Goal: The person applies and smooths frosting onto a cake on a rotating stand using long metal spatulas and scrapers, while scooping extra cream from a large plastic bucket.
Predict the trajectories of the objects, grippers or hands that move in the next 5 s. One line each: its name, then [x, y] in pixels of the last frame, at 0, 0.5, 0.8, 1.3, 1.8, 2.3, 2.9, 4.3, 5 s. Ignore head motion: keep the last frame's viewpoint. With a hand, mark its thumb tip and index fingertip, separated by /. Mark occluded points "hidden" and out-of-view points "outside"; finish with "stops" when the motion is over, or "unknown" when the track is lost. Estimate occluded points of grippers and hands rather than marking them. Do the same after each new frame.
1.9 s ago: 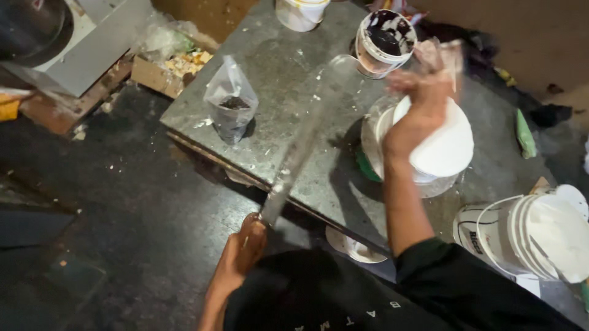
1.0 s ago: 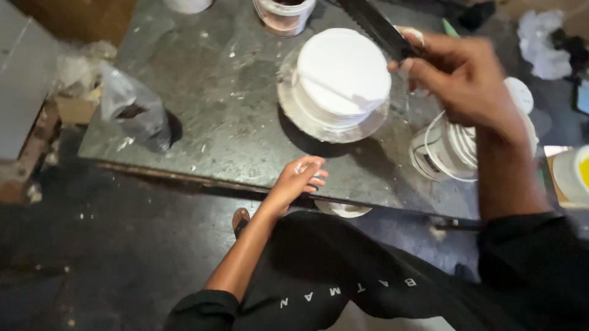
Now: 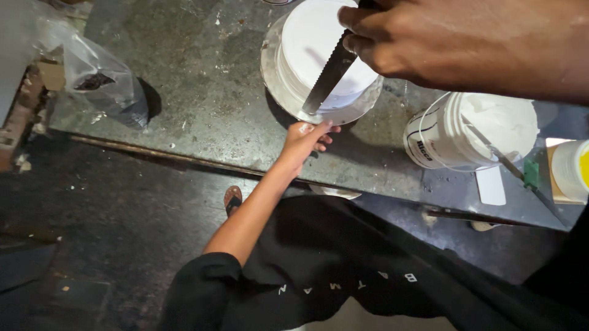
serrated knife with orange handle: [341, 60] [334, 62] [341, 68] [352, 73] [353, 76] [354, 75] [350, 82] [353, 91] [350, 109]
round turntable with white frosted cake: [322, 64] [319, 68] [319, 75] [318, 78] [319, 76] [317, 79] [320, 86] [312, 88] [309, 93]
left hand: [329, 123]/[335, 127] [264, 91]/[275, 96] [327, 134]/[336, 138] [267, 101]/[280, 109] [280, 97]/[289, 98] [271, 99]/[283, 95] [307, 137]/[312, 134] [289, 120]/[294, 126] [276, 109]/[282, 109]
right hand: [421, 49]/[395, 27] [395, 35]/[402, 13] [404, 60]/[405, 54] [416, 67]/[415, 65] [419, 63]/[417, 62] [430, 63]/[422, 63] [429, 61]/[422, 60] [417, 61]/[434, 49] [357, 70]/[356, 60]

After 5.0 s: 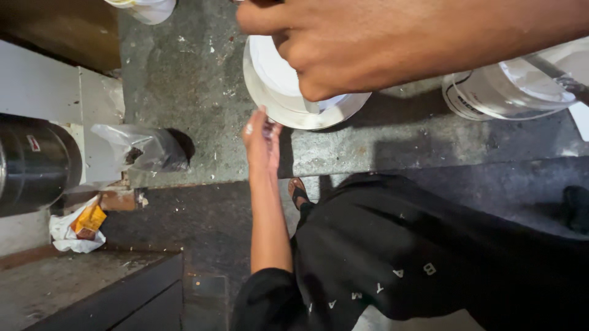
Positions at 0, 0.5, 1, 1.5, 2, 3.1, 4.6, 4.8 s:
serrated knife with orange handle: [311, 105] [309, 109] [383, 37] [570, 41] [547, 138] [377, 102] stops
long spatula with green handle: [561, 77] [561, 77] [561, 77] [561, 77] [561, 77] outside [478, 56] [476, 39]
round turntable with white frosted cake: [294, 78] [290, 79] [307, 60] [305, 41] [291, 42] [289, 35] [287, 49] [287, 49]
left hand: [266, 110]/[273, 106] [253, 115]/[255, 108] [262, 106]/[270, 113] [280, 112]/[283, 114] [299, 114]/[300, 117] [312, 108]/[316, 104] [406, 139]/[385, 91] [396, 132]/[383, 87]
right hand: [296, 64]/[284, 59] [352, 28]/[367, 11] [408, 57]/[416, 44] [582, 114]/outside [562, 215]/[560, 183] [579, 79]/[579, 46] [382, 101]/[367, 79] [385, 86]/[367, 77]

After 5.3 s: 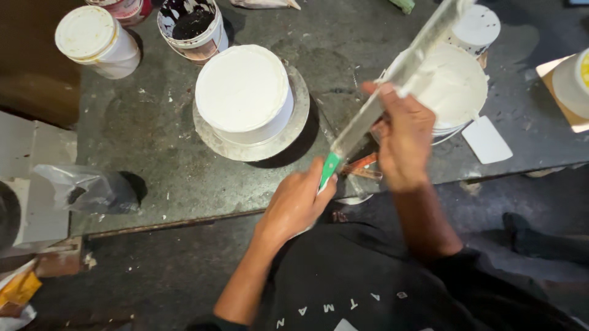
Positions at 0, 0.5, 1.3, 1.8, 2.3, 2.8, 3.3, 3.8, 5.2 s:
long spatula with green handle: [387, 95] [417, 130] [346, 85] [320, 88] [318, 92] [268, 88] [335, 108] [339, 146] [300, 93]
round turntable with white frosted cake: [248, 103] [248, 103] [248, 103] [257, 112] [257, 111] [260, 106] [252, 114] stops
left hand: [332, 179]/[318, 172] [307, 230]/[303, 213] [301, 203]/[306, 194] [253, 167]/[266, 171] [247, 166]/[264, 172] [256, 164]/[274, 168] [316, 173]/[327, 191] [302, 208]/[301, 214] [238, 161]/[245, 161]
right hand: [384, 89]/[372, 90] [534, 67]/[519, 50] [332, 145]/[341, 117] [350, 120]/[353, 113] [349, 120]/[352, 115] [307, 115]/[303, 110] [350, 94]/[341, 91] [428, 120]/[415, 113] [331, 120]/[335, 112]

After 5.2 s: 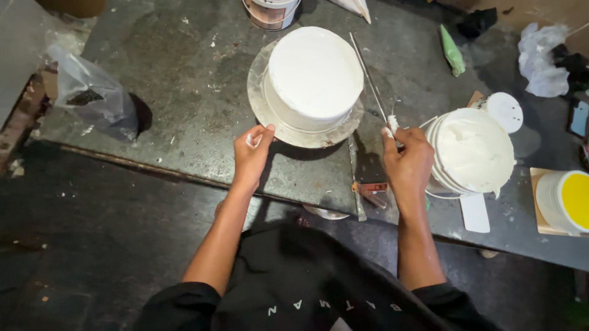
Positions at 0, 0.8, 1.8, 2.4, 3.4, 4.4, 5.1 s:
long spatula with green handle: [375, 94] [368, 89] [412, 142] [391, 101] [360, 87] [427, 78] [409, 145]
left hand: [271, 127]/[275, 131] [289, 144]/[302, 155] [359, 188]/[342, 203] [303, 141]/[300, 150] [264, 117]/[271, 131] [317, 156]/[329, 173] [337, 192]/[327, 205]
right hand: [386, 132]/[391, 126] [366, 132]/[377, 105] [415, 170]/[416, 149] [392, 154]/[407, 130] [374, 129]/[382, 121] [392, 120]/[389, 113] [511, 165]/[493, 152]

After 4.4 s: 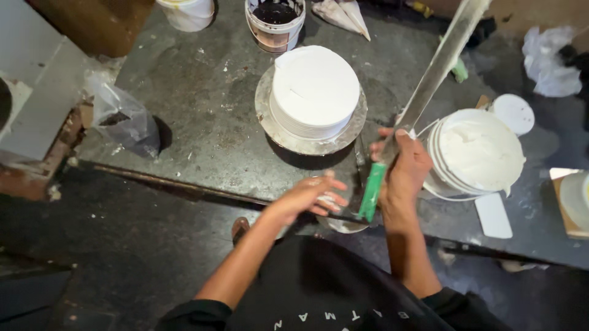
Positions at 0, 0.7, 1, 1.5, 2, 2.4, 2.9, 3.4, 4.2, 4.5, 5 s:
long spatula with green handle: [425, 90] [415, 155] [408, 139] [419, 111] [378, 106] [371, 101] [329, 112] [410, 96] [403, 141] [396, 124] [370, 96]
left hand: [326, 169]/[340, 186] [347, 202]/[339, 216] [363, 190]/[359, 206] [286, 148]/[285, 156] [269, 133]/[274, 145] [270, 132]/[273, 146] [270, 134]/[276, 144] [325, 181]/[336, 189] [349, 196]/[346, 203] [318, 160]/[322, 170] [269, 132]/[272, 137]
right hand: [395, 131]/[393, 125] [522, 170]/[502, 158] [393, 167]/[392, 154] [402, 159]/[415, 138] [390, 140]/[397, 126] [383, 131]/[389, 126] [346, 139]/[346, 137] [389, 130]/[384, 121] [420, 169]/[407, 160] [377, 160]/[385, 138] [378, 125]/[386, 117]

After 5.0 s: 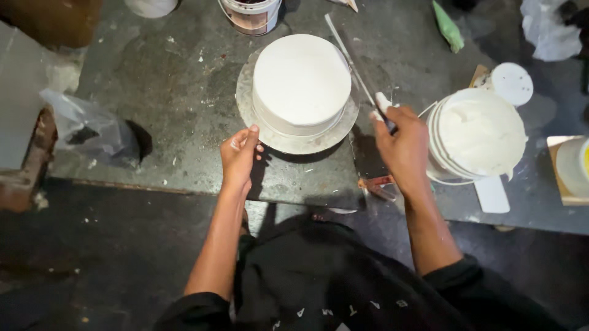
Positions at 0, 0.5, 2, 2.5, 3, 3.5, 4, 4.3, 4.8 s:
long spatula with green handle: [364, 85] [356, 87] [426, 150] [399, 127] [419, 136] [392, 134] [394, 136] [385, 107] [377, 76]
round turntable with white frosted cake: [299, 95] [298, 97] [298, 81] [298, 81] [298, 81] [288, 84] [303, 95] [298, 95] [292, 89]
left hand: [257, 128]/[261, 133] [257, 133]/[262, 140] [341, 199]/[333, 207] [355, 186]/[344, 189] [265, 131]/[269, 136] [285, 137]/[285, 144] [258, 136]/[270, 141] [258, 134]/[267, 146] [276, 143]/[279, 157]
right hand: [375, 117]/[383, 107] [370, 115]/[377, 109] [529, 113]/[501, 115] [389, 147]/[384, 133] [404, 159]/[412, 142] [385, 163]/[393, 143] [383, 153]/[402, 136] [380, 145]/[392, 122] [378, 123]/[391, 95]

